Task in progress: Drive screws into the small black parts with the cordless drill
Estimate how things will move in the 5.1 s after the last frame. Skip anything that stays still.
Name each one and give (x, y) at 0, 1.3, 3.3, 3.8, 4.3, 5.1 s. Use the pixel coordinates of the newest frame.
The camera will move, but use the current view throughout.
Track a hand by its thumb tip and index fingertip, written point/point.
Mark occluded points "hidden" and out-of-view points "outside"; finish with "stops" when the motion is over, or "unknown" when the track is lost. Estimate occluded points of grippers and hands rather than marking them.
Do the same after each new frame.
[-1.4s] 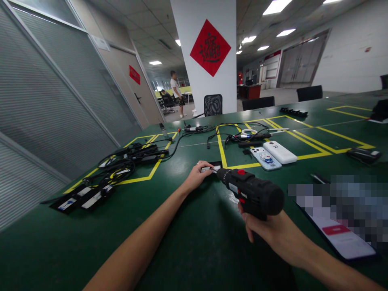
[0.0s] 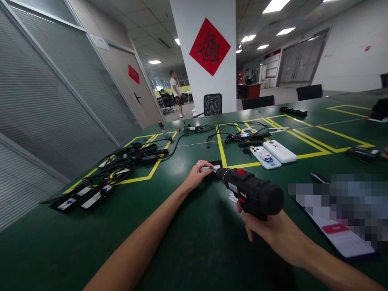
right hand: (243, 217)/(239, 212) (241, 226)/(239, 220) (241, 221)/(240, 222) stops

